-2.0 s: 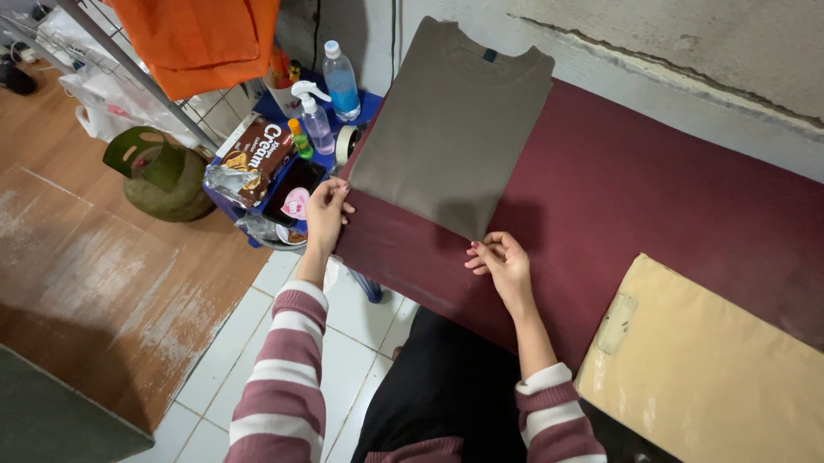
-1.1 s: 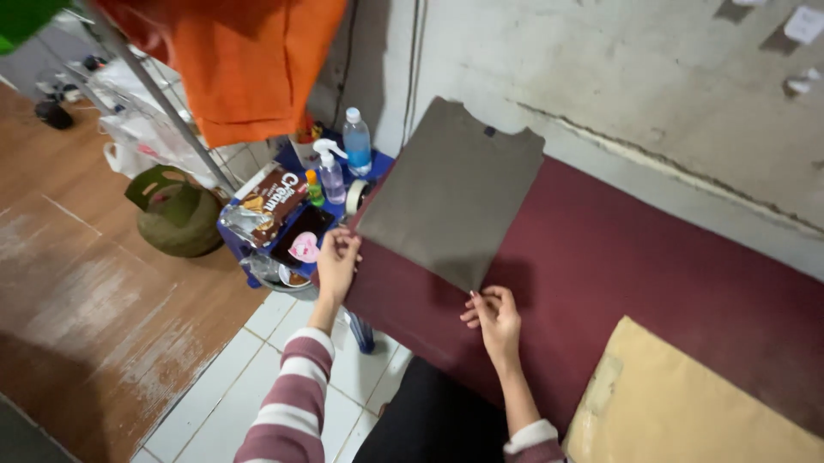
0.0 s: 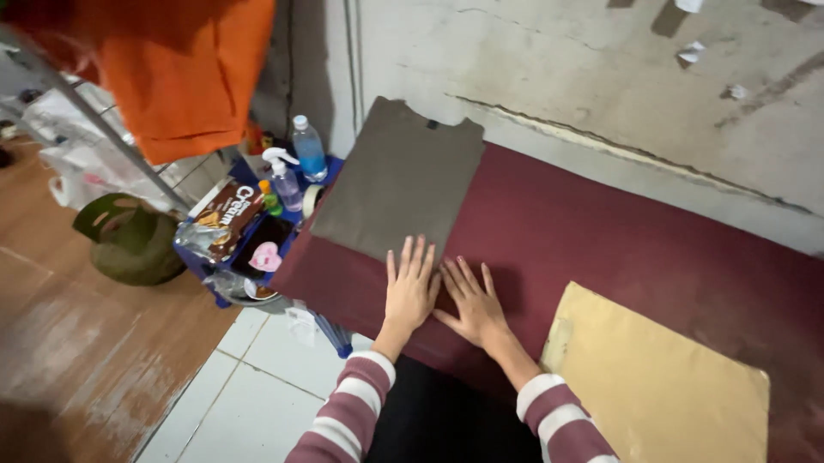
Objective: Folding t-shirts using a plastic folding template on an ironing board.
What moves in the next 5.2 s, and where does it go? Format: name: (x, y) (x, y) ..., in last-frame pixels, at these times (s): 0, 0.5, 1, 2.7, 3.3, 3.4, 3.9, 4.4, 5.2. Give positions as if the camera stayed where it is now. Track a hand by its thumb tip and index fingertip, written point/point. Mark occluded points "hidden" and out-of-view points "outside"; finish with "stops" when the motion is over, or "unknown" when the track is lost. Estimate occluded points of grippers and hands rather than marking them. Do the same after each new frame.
pink t-shirt: hidden hidden hidden outside outside outside outside outside (540, 290)
yellow plastic folding template: (657, 383) (657, 383) (662, 409) outside stops
left hand: (434, 272)/(424, 240) (437, 280)/(440, 248) (436, 282)/(440, 254) (578, 416)/(591, 366) (602, 446)/(629, 413) (597, 448)/(622, 417) outside outside (416, 363)/(416, 343)
right hand: (435, 307)/(441, 266) (449, 332)/(463, 297) (576, 452)/(583, 387) outside outside unknown

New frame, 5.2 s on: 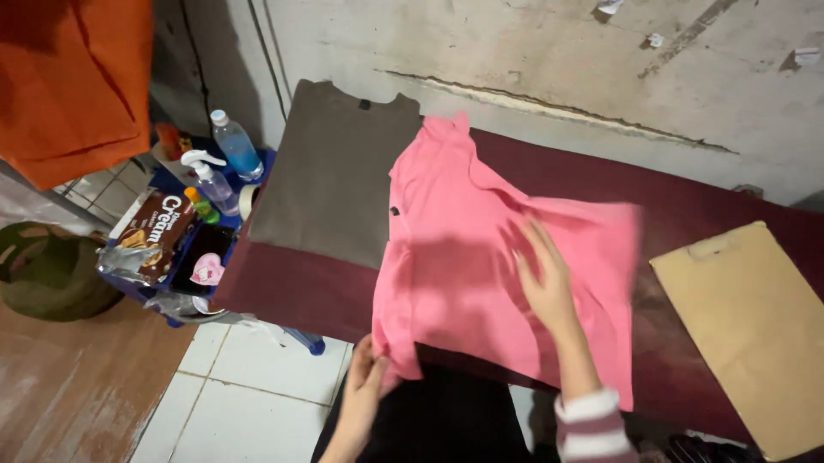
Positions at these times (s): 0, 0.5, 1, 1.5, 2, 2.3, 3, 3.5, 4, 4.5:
pink t-shirt: (489, 264) (504, 262) (489, 356) (574, 114) (499, 241) (495, 250) (499, 265) (499, 265) (499, 265) (484, 272)
left hand: (380, 355)/(378, 335) (432, 294)/(410, 289) (290, 301)/(308, 296) (346, 26)/(370, 32) (353, 287)/(354, 294) (347, 313)/(350, 318) (413, 307)/(397, 266) (421, 308)/(409, 267) (441, 233)/(428, 186) (408, 167)/(393, 136)
right hand: (521, 256)/(522, 223) (600, 371)/(631, 372) outside/(820, 434) unknown

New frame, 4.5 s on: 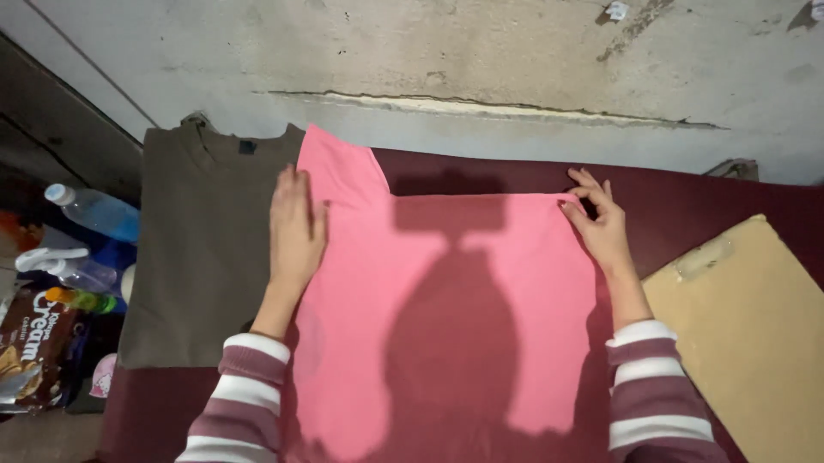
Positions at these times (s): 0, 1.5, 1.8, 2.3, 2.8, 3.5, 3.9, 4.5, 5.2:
pink t-shirt: (444, 315) (463, 320) (463, 325) (455, 322) (465, 314) (465, 314) (471, 303) (479, 304) (486, 298)
yellow plastic folding template: (747, 341) (747, 341) (747, 341) (747, 341) (747, 341) (775, 353) (792, 308) (489, 320) (411, 317)
left hand: (327, 210)/(298, 175) (319, 424)/(305, 386) (263, 378)/(255, 358) (310, 196)/(309, 197) (377, 262)/(353, 224) (274, 392)/(268, 369) (285, 348)/(287, 342) (282, 353)/(291, 344) (297, 369)/(298, 361)
right hand: (563, 209)/(567, 200) (631, 394)/(654, 358) (684, 350)/(688, 332) (610, 206)/(609, 210) (536, 265)/(554, 228) (715, 406)/(747, 365) (773, 371)/(789, 337) (501, 389)/(463, 370) (497, 359)/(493, 323)

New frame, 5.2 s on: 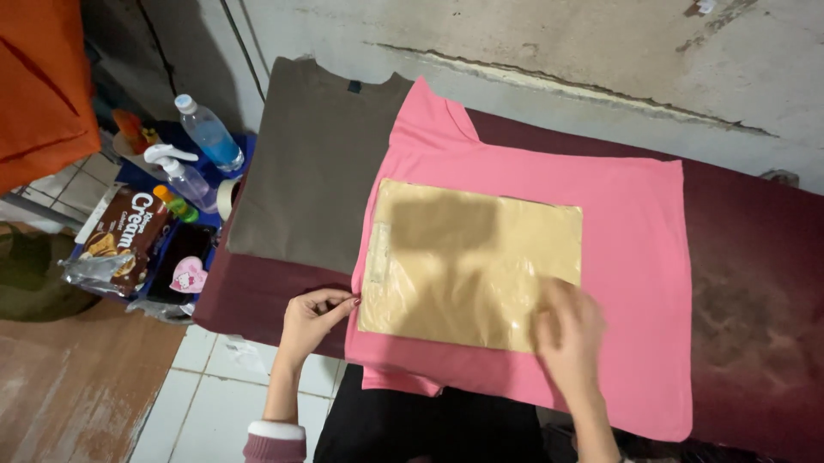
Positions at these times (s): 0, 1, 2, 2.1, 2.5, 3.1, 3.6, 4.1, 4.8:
left hand: (353, 302)/(353, 297) (354, 304)/(351, 300) (348, 296)/(345, 287) (348, 296)/(344, 284) (325, 358)/(335, 366) (366, 401)/(362, 407) (333, 357)/(350, 357) (369, 298)/(374, 275) (419, 345)/(430, 300)
right hand: (537, 319)/(540, 286) (552, 326)/(570, 306) (596, 346)/(628, 323) (634, 364)/(670, 346) (706, 444)/(698, 452) (694, 441)/(671, 447) (728, 438)/(715, 438) (673, 375)/(668, 365) (632, 378)/(659, 343)

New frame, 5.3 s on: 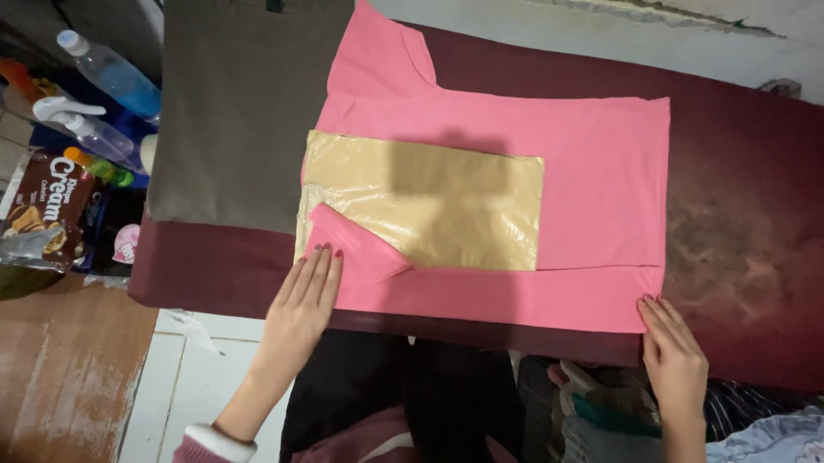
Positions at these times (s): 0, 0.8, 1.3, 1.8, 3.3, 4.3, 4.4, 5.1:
pink t-shirt: (502, 206) (524, 224) (529, 234) (529, 235) (528, 228) (528, 228) (528, 228) (514, 227)
yellow plastic folding template: (425, 212) (468, 239) stops
left hand: (323, 294)/(335, 252) (365, 313)/(367, 272) (358, 323)/(358, 270) (364, 331)/(342, 262) (423, 307)/(413, 264) (426, 311)/(439, 266) (430, 309)/(437, 262) (404, 92)/(367, 88)
right hand: (652, 328)/(644, 302) (651, 357)/(652, 321) (424, 283)/(419, 243) (392, 233)/(387, 215) (513, 325)/(533, 278) (618, 286)/(635, 252) (628, 275)/(646, 244) (633, 157)/(639, 111)

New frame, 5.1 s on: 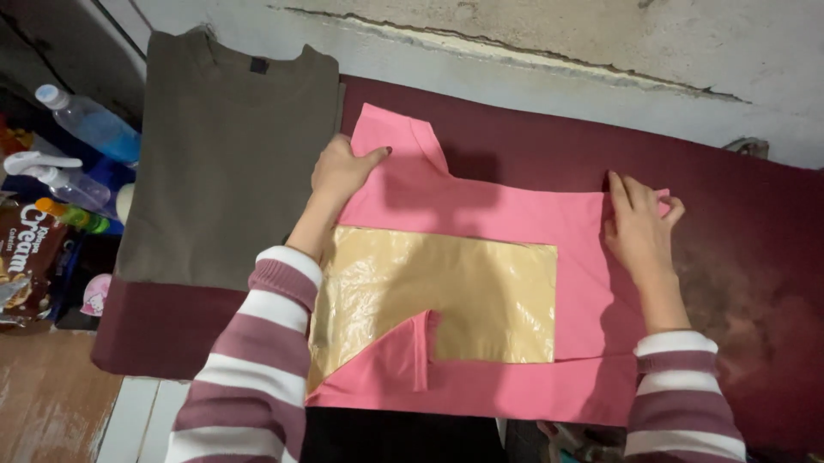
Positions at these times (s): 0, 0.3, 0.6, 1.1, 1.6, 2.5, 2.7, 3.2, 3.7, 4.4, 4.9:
pink t-shirt: (496, 289) (491, 298) (496, 323) (499, 326) (503, 334) (499, 336) (499, 332) (500, 325) (496, 329) (493, 318) (511, 330)
left hand: (387, 152)/(351, 146) (372, 157)/(374, 168) (349, 267)/(361, 260) (349, 315)/(358, 311) (373, 299)/(361, 305) (349, 261)/(359, 242) (336, 229)/(349, 214) (410, 268)/(413, 235) (445, 303)/(436, 248) (445, 318)/(435, 273) (448, 321)/(439, 278)
right hand: (612, 218)/(616, 176) (641, 229)/(641, 219) (668, 290)/(666, 278) (663, 314)/(655, 306) (635, 312)/(641, 285) (397, 339)/(397, 321) (428, 307)/(428, 297) (460, 269)/(475, 245) (585, 285)/(620, 261) (660, 309)/(678, 315) (719, 307)/(704, 297)

